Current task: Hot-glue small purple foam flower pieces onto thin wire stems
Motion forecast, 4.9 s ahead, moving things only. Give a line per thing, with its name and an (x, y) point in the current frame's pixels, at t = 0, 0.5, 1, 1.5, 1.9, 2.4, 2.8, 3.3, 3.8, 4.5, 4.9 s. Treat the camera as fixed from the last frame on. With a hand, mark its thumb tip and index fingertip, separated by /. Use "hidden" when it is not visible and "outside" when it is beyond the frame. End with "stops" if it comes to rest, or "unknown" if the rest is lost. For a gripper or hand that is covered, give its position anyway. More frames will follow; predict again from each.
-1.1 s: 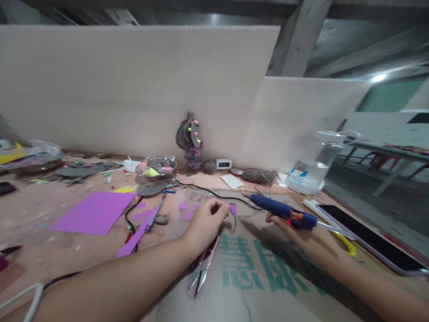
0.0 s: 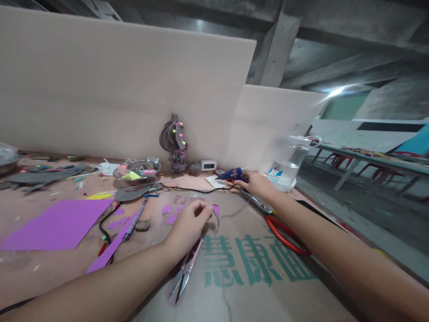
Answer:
purple foam flower piece with thin stem: (216, 210) (215, 210) (217, 213) (218, 216) (219, 216) (219, 217) (221, 220) (220, 217) (220, 216) (221, 219) (222, 220)
left hand: (213, 205)/(210, 215) (212, 206)/(211, 214) (214, 208)/(213, 216) (216, 212)/(214, 220) (216, 211)/(214, 219) (216, 212)/(214, 220) (218, 216)/(218, 225) (218, 212)/(215, 220) (217, 212)/(214, 220) (218, 215)/(216, 222) (219, 216)/(217, 225)
right hand: (235, 181)/(241, 179) (215, 227)/(227, 220) (227, 218)/(226, 222) (227, 216)/(226, 221) (228, 215)/(225, 219) (228, 215)/(227, 219) (228, 215)/(227, 218) (239, 199)/(239, 201) (224, 220)/(219, 219) (226, 214)/(229, 228) (225, 215)/(228, 226)

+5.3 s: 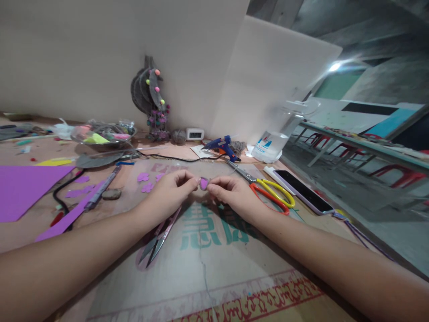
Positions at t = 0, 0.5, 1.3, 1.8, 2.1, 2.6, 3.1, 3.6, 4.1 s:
left hand: (201, 179)/(199, 187) (208, 184)/(205, 191) (205, 181)/(203, 189) (204, 176)/(204, 191) (202, 172)/(205, 188) (200, 172)/(203, 183) (199, 169)/(204, 182) (205, 180)/(201, 189) (204, 180)/(204, 185)
right hand: (205, 186)/(206, 191) (208, 183)/(211, 191) (211, 179)/(211, 196) (207, 183)/(206, 195) (209, 184)/(208, 196) (213, 178)/(216, 183) (214, 176)/(215, 188) (209, 180)/(209, 191) (210, 181)/(214, 187)

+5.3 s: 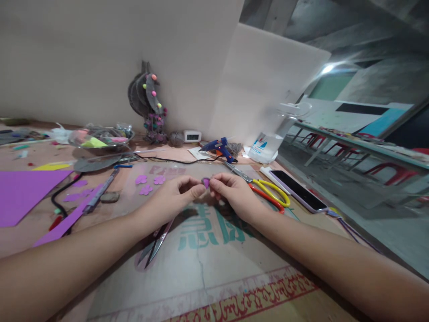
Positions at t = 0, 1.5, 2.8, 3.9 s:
purple foam flower piece with thin stem: (206, 182) (197, 180) (199, 185) (202, 186)
left hand: (205, 186)/(205, 190) (196, 177)/(195, 183) (199, 182)/(198, 189) (200, 182)/(200, 189)

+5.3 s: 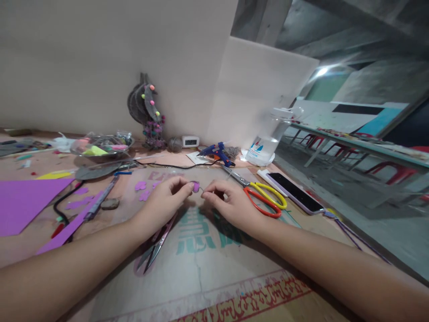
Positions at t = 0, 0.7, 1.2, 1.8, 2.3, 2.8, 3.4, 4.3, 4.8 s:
blue hot glue gun: (214, 150) (214, 150) (214, 148) (240, 171) (239, 191) stops
right hand: (203, 193)/(204, 200) (237, 158)/(233, 155) (213, 156)/(216, 153) (230, 182)/(231, 187) (229, 199)/(233, 200) (228, 200)/(235, 201) (227, 201)/(235, 201) (227, 199)/(231, 198) (227, 200)/(232, 199)

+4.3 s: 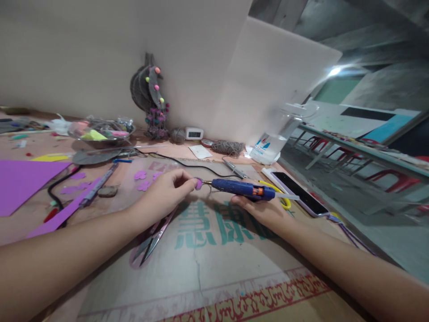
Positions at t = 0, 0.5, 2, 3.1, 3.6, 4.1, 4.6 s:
blue hot glue gun: (243, 189) (243, 189) (239, 139) (219, 144) stops
purple foam flower piece with thin stem: (198, 183) (198, 183) (200, 184) (200, 183) (202, 190) (204, 194) (204, 193)
left hand: (198, 181)/(193, 189) (197, 180)/(193, 188) (199, 179)/(197, 187) (199, 179)/(196, 188) (202, 187)/(197, 194) (204, 190)/(201, 199) (203, 189)/(201, 197)
right hand: (231, 195)/(235, 194) (231, 196)/(237, 195) (235, 146)/(234, 147) (210, 196)/(207, 174) (215, 187)/(215, 190) (211, 187)/(212, 190) (225, 175)/(220, 175)

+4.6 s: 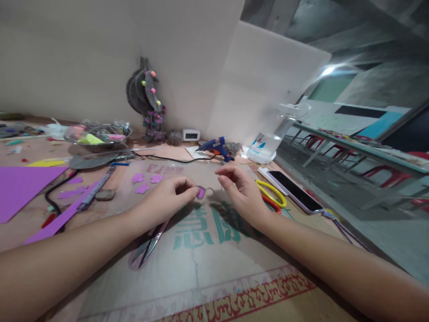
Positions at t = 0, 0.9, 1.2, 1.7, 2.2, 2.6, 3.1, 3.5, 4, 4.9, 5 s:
purple foam flower piece with thin stem: (201, 193) (199, 185) (198, 185) (197, 185) (201, 192) (201, 193) (202, 196) (203, 198) (203, 196) (198, 186) (198, 187)
pink thread snips: (153, 241) (172, 241) (205, 217) (222, 181) (241, 181) (228, 184) (228, 182) (226, 184) (231, 176) (216, 189) (217, 189)
left hand: (200, 190)/(198, 198) (197, 182)/(194, 189) (197, 183)/(193, 190) (197, 182)/(193, 189) (199, 188)/(195, 197) (199, 188)/(195, 198) (201, 192)/(196, 201) (201, 194)/(198, 204) (202, 191)/(200, 201) (199, 183)/(195, 190) (199, 183)/(195, 191)
right hand: (221, 176)/(216, 176) (189, 231)/(174, 226) (213, 204)/(203, 208) (221, 184)/(221, 184) (223, 175)/(218, 188) (208, 193)/(205, 186) (209, 189)/(212, 193) (209, 190)/(211, 194) (218, 177)/(213, 176) (220, 189)/(215, 199) (220, 188)/(217, 199)

